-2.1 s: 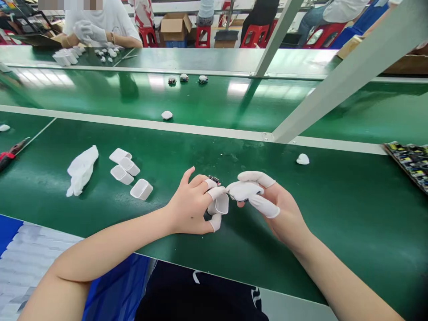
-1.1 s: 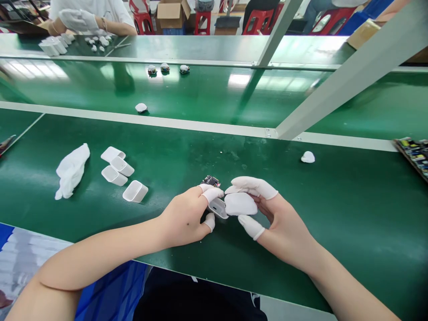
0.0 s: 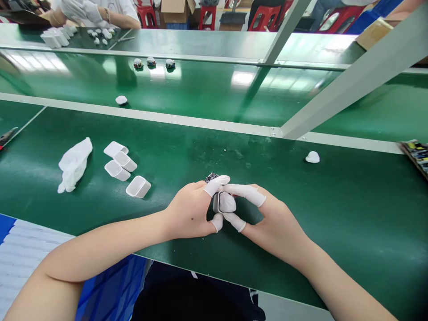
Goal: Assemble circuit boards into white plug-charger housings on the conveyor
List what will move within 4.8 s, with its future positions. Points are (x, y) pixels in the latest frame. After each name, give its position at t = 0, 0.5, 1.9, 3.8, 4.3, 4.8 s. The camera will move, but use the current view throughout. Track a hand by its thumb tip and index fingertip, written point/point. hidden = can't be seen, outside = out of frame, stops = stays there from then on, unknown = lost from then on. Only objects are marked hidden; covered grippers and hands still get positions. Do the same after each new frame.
white plastic charger housing: (220, 202) (223, 202) (232, 217) (246, 234) (247, 254) (243, 234)
circuit board with white pad: (227, 202) (224, 203) (236, 219) hidden hidden hidden
left hand: (216, 214)/(229, 180) (216, 213)/(232, 179) (224, 220)/(241, 197) (231, 241)/(241, 221) unknown
right hand: (232, 212)/(223, 191) (230, 212)/(219, 187) (231, 208)/(220, 202) (253, 241)/(251, 210) (272, 235)/(255, 238) (248, 235)/(249, 207)

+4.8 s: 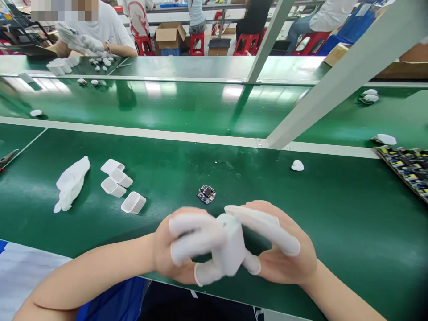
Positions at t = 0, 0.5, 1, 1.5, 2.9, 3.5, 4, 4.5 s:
white plastic charger housing: (229, 244) (218, 212) (214, 215) (213, 213) (219, 213) (215, 218) (218, 219) (213, 213)
right hand: (235, 245)/(231, 218) (230, 216)/(222, 206) (230, 217)/(223, 214) (229, 215)/(223, 210) (228, 217)/(221, 199) (224, 219)/(216, 200) (227, 216)/(220, 207) (238, 216)/(233, 218)

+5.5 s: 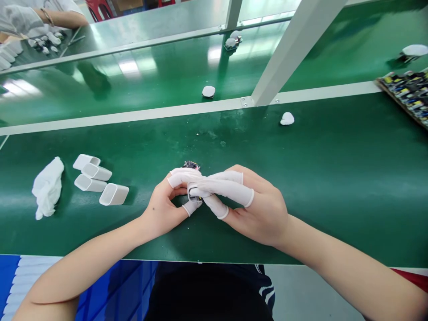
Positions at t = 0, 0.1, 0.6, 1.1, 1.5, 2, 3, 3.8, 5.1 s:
white plastic charger housing: (193, 192) (193, 192) (196, 192) (194, 189) (196, 193) (195, 193) (196, 194) (190, 189) (198, 200)
circuit board with white pad: (198, 193) (198, 193) (200, 193) (200, 192) (198, 194) (196, 195) (199, 195) (200, 184) (199, 197)
left hand: (200, 200)/(203, 183) (200, 201)/(203, 184) (199, 201)/(206, 185) (199, 202)/(204, 184) (199, 204)/(209, 186) (199, 203)/(209, 186) (201, 201)/(212, 182) (200, 201)/(189, 191) (198, 205)/(200, 186)
right hand: (207, 193)/(196, 191) (207, 195)/(196, 192) (211, 189)/(199, 191) (216, 186)/(205, 187) (210, 189)/(199, 190) (208, 193)/(194, 194) (211, 192)/(199, 197) (203, 191)/(193, 169) (203, 202)/(187, 180)

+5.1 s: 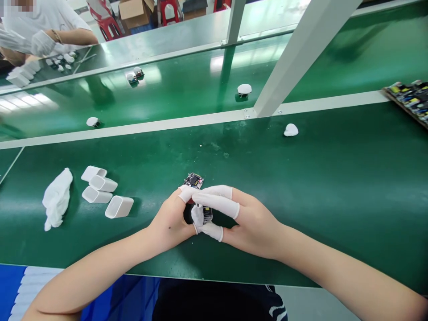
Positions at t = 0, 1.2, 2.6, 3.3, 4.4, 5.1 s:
right hand: (207, 219)/(190, 198) (201, 229)/(190, 214) (202, 223)/(190, 210) (205, 224)/(190, 205) (208, 225)/(185, 207) (214, 215)/(197, 203)

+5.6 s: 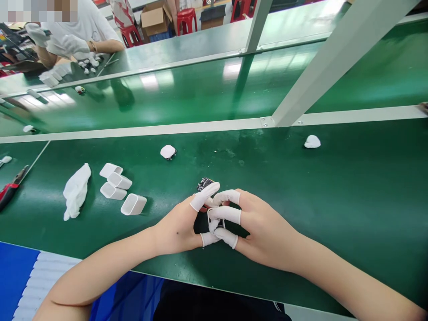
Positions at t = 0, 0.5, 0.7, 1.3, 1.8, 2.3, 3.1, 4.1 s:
white plastic charger housing: (215, 221) (220, 230) (220, 231) (223, 235) (227, 237) (230, 240) (228, 236) (227, 235)
circuit board with white pad: (215, 224) (221, 237) (221, 238) (224, 237) (226, 238) (229, 240) (227, 236) (227, 235)
left hand: (217, 236)/(218, 183) (221, 245)/(232, 202) (221, 244)/(231, 213) (226, 248)/(235, 206) (223, 245)/(237, 202) (224, 248)/(238, 207) (227, 249)/(241, 206) (222, 248)/(230, 200)
right hand: (221, 225)/(213, 225) (224, 236)/(223, 234) (224, 235)/(226, 234) (228, 237)/(223, 238) (244, 230)/(232, 239) (244, 236)/(238, 247) (252, 216)/(252, 226) (248, 219)/(234, 229)

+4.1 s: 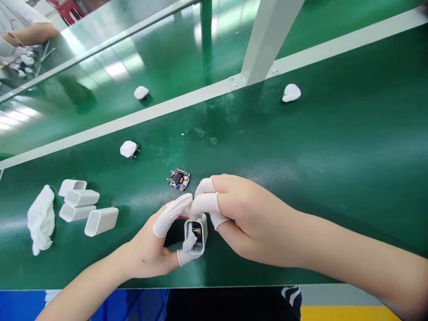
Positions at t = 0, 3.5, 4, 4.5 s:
white plastic charger housing: (195, 236) hidden (170, 286) (163, 253)
circuit board with white pad: (195, 236) hidden hidden (164, 294)

